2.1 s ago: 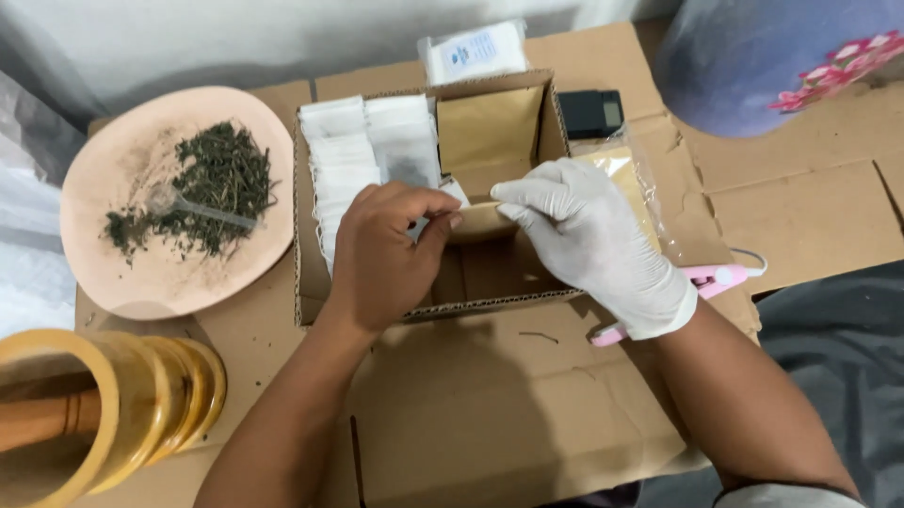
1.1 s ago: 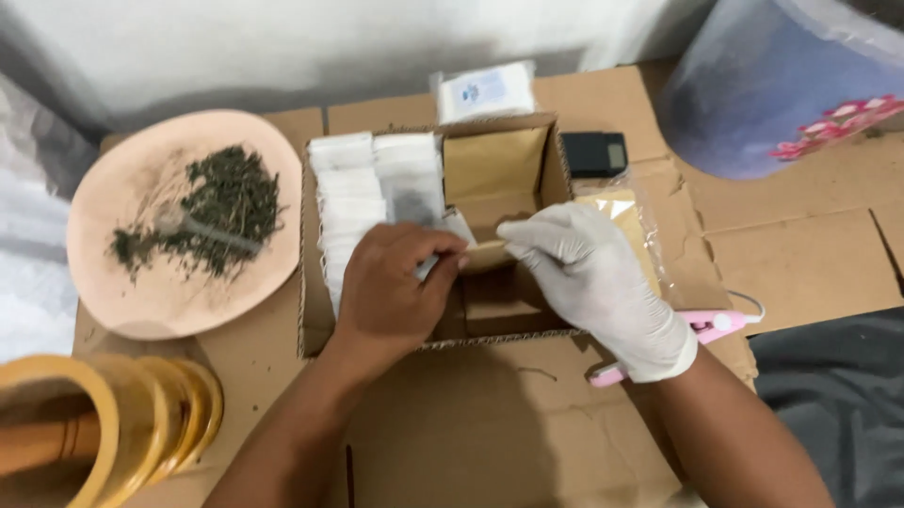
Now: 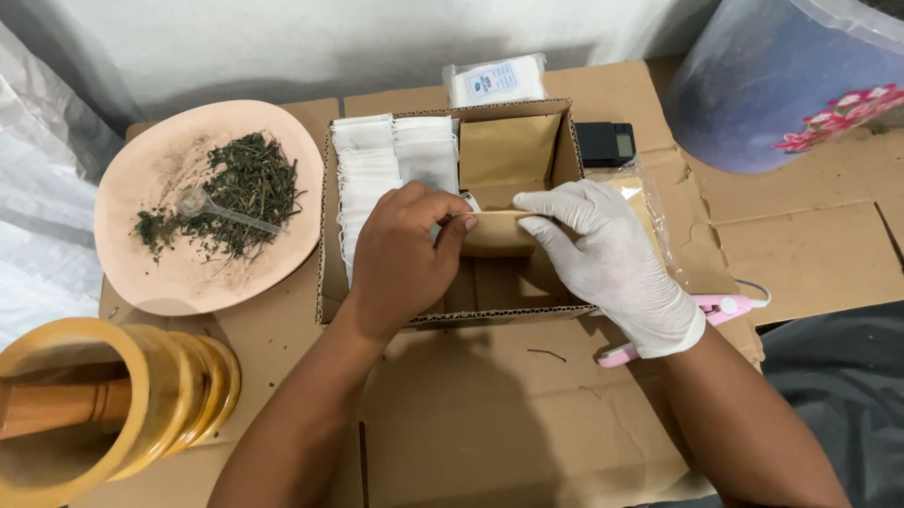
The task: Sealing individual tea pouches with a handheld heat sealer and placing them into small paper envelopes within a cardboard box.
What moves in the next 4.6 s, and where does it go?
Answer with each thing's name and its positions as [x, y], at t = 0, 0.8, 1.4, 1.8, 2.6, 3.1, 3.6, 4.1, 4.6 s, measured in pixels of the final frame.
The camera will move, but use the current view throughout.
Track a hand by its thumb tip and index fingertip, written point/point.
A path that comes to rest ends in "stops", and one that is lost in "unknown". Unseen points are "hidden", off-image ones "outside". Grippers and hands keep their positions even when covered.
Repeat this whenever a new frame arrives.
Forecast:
brown paper envelope: [497, 233] [515, 190] [508, 171] [499, 156] stops
clear plastic pack of brown envelopes: [633, 209] [633, 209] [633, 209] [633, 209] [633, 209] [633, 209] [633, 209] [633, 209] [641, 225]
left hand: [468, 215]/[467, 218] [460, 198]/[456, 188] [483, 155]/[490, 149] [462, 136]/[465, 143] [468, 162]/[465, 138] [443, 246]/[448, 232] [472, 251]/[469, 253] [622, 285]/[628, 280] [663, 293]/[648, 304]
right hand: [530, 220]/[514, 202] [541, 186]/[534, 161] [529, 157]/[519, 157] [526, 144]/[513, 130] [516, 165]/[512, 144] [494, 213]/[503, 218] [507, 250]/[491, 254] [658, 259]/[641, 251] [686, 258]/[678, 252]

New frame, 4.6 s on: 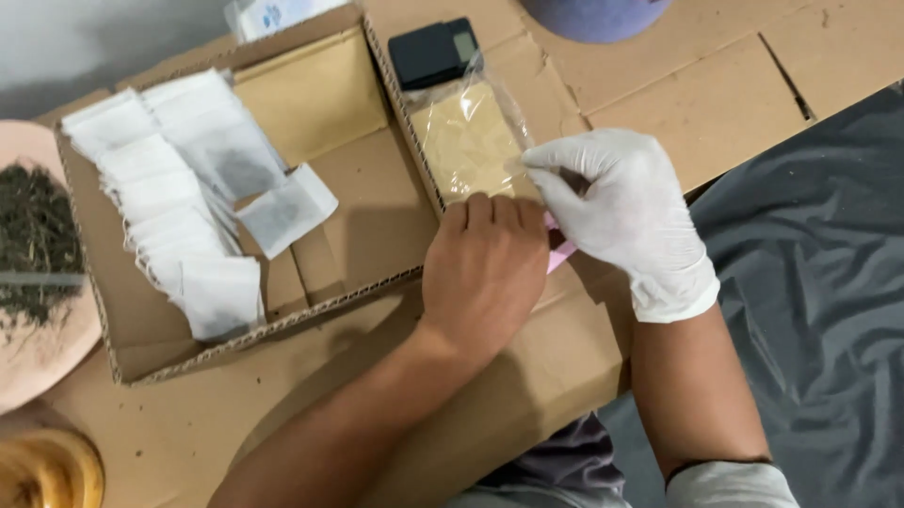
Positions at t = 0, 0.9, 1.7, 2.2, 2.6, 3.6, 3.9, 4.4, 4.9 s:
brown paper envelope: hidden hidden hidden hidden hidden [509, 174] [508, 154] [504, 153] [472, 113]
clear plastic pack of brown envelopes: [472, 144] [472, 142] [468, 138] [470, 135] [468, 134] [455, 117] stops
left hand: [521, 217]/[512, 232] [500, 209]/[503, 235] [507, 204]/[509, 228] [499, 201]/[506, 224] [495, 202]/[507, 219] [480, 167]/[473, 174] [476, 161]/[463, 151] [467, 159]/[458, 143] [431, 128]/[411, 106]
right hand: [531, 168]/[521, 164] [550, 208]/[496, 134] [560, 212]/[494, 176] [551, 179]/[514, 187] [540, 170]/[528, 177] [549, 146]/[577, 84] [545, 138]/[565, 85] [548, 142]/[560, 91] [536, 158]/[522, 107]

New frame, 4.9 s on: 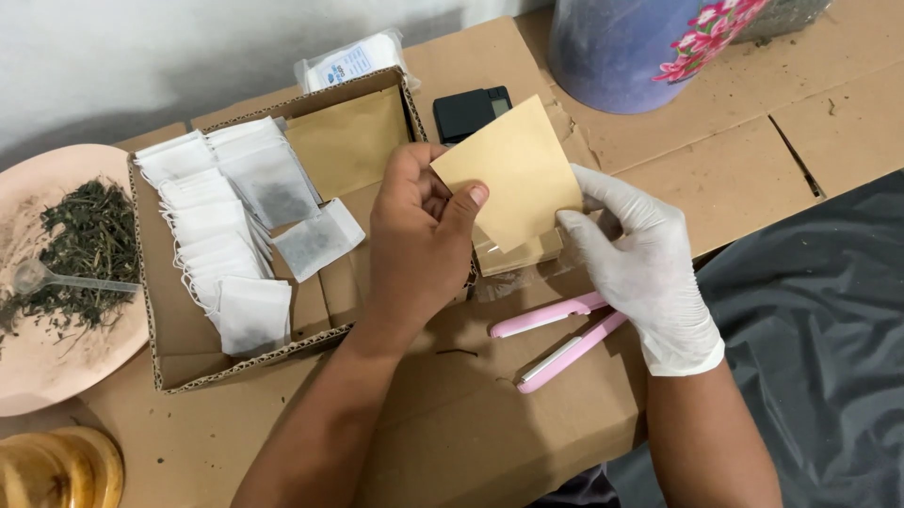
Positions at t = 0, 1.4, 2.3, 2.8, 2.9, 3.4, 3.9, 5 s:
brown paper envelope: [511, 175] [323, 242] [303, 217] [301, 219] [300, 221] [308, 240] [317, 245] [324, 234]
left hand: [476, 186]/[459, 165] [362, 284]/[296, 178] [361, 249]/[243, 171] [357, 256]/[262, 172] [356, 256]/[253, 168] [324, 251]/[222, 171] [326, 248]/[287, 204] [302, 234]/[265, 202]
right hand: [564, 217]/[555, 173] [328, 191]/[295, 158] [323, 212]/[291, 193] [311, 221]/[283, 186] [312, 223]/[299, 184] [351, 215]/[320, 204] [340, 209]/[297, 213] [358, 214]/[334, 195]

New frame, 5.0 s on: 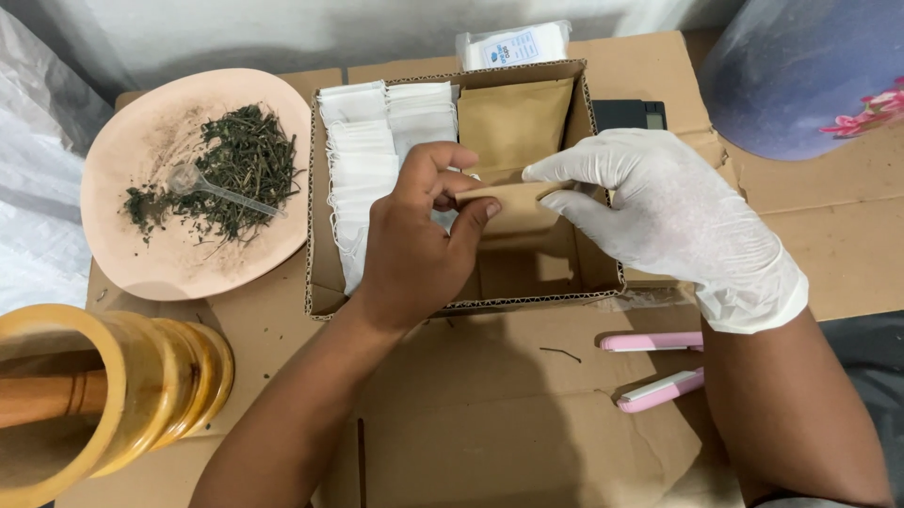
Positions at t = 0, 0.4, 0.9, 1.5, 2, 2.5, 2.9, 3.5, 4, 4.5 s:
brown paper envelope: [511, 209] [503, 201] [503, 180] [517, 220] [516, 194] [505, 199] [489, 200] [502, 204] [501, 207] [500, 211]
left hand: [492, 204]/[470, 164] [471, 189]/[448, 145] [472, 191]/[455, 136] [483, 201]/[491, 192] [462, 211]/[469, 157] [541, 259]/[488, 132] [523, 230]/[466, 132] [480, 202]/[462, 132] [492, 216]/[472, 143] [496, 222]/[468, 166]
right hand: [549, 197]/[528, 173] [544, 198]/[533, 175] [544, 196]/[594, 220] [551, 211]/[512, 171] [553, 186]/[525, 149] [522, 204]/[498, 146] [513, 209]/[502, 157] [550, 206]/[523, 131] [545, 200]/[522, 129] [531, 209]/[501, 159]

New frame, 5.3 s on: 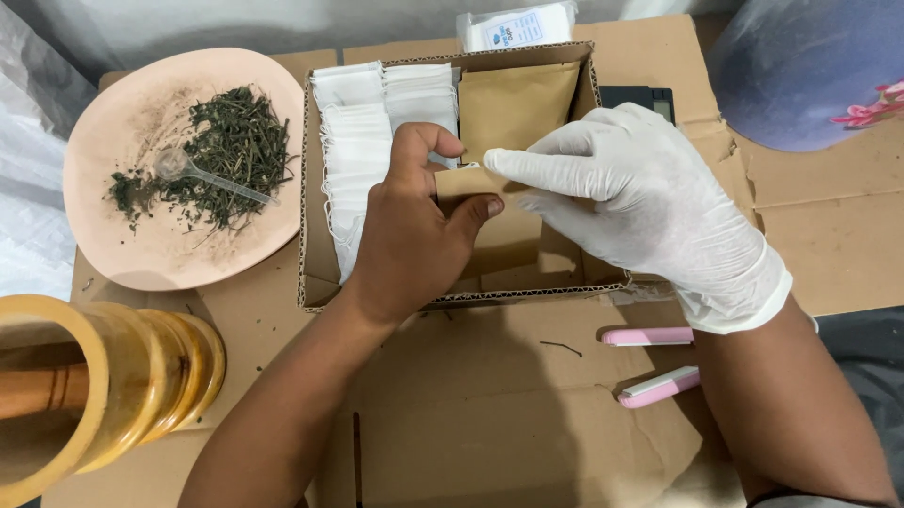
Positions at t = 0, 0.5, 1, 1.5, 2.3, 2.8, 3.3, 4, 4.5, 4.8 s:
brown paper envelope: [497, 214] [496, 225] [511, 218] [511, 229] [513, 227] [510, 228] [513, 233] [526, 218] stops
left hand: [498, 202]/[455, 158] [492, 208]/[453, 158] [501, 205]/[506, 153] [508, 209]/[469, 184] [502, 218]/[474, 171] [502, 212]/[468, 171] [506, 212]/[469, 165] [504, 185]/[512, 161] [507, 179]/[513, 153] [508, 186]/[514, 161]
right hand: [528, 184]/[488, 158] [545, 175]/[482, 163] [553, 189]/[512, 139] [530, 190]/[508, 176] [531, 198]/[508, 169] [531, 186]/[507, 164] [533, 169]/[496, 173] [533, 190]/[523, 115] [537, 182]/[527, 115] [527, 180]/[528, 131]

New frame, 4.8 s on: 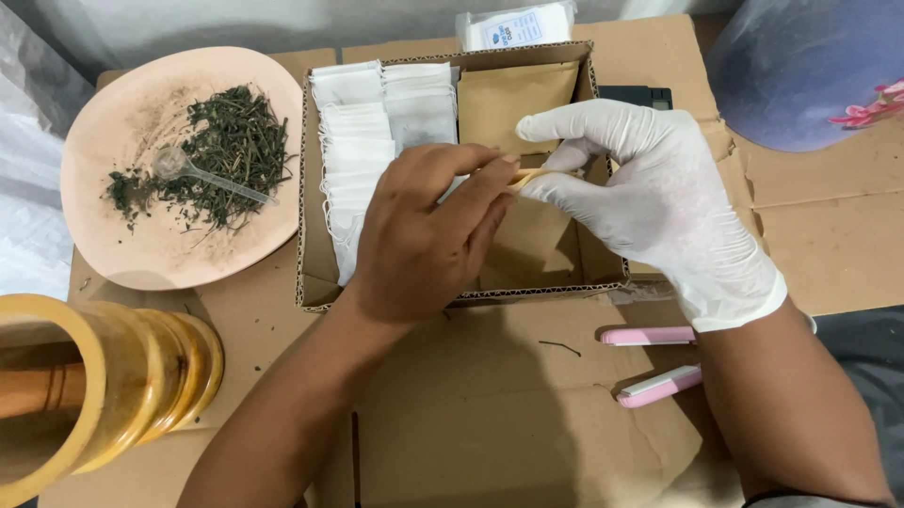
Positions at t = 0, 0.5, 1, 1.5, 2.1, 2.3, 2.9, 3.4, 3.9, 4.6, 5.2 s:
brown paper envelope: [528, 219] [526, 219] [520, 173] [518, 181] [519, 186] [511, 185] [498, 181] [488, 178] [493, 189] [489, 191] [502, 181]
left hand: [507, 183]/[513, 158] [509, 192]/[501, 183] [472, 167]/[466, 177] [488, 177]/[483, 190] [497, 192]/[501, 194] [475, 172]/[457, 191] [475, 184]/[467, 192] [475, 173]/[441, 189] [488, 192]/[476, 179] [494, 208]/[490, 167] [494, 205]/[470, 120]
right hand: [526, 178]/[526, 129] [530, 187]/[524, 132] [551, 190]/[507, 164] [540, 196]/[499, 176] [517, 213]/[487, 197] [526, 254]/[499, 214] [531, 213]/[546, 202] [507, 211]/[506, 187] [512, 179]/[480, 169] [530, 194]/[521, 205] [538, 174]/[538, 192]

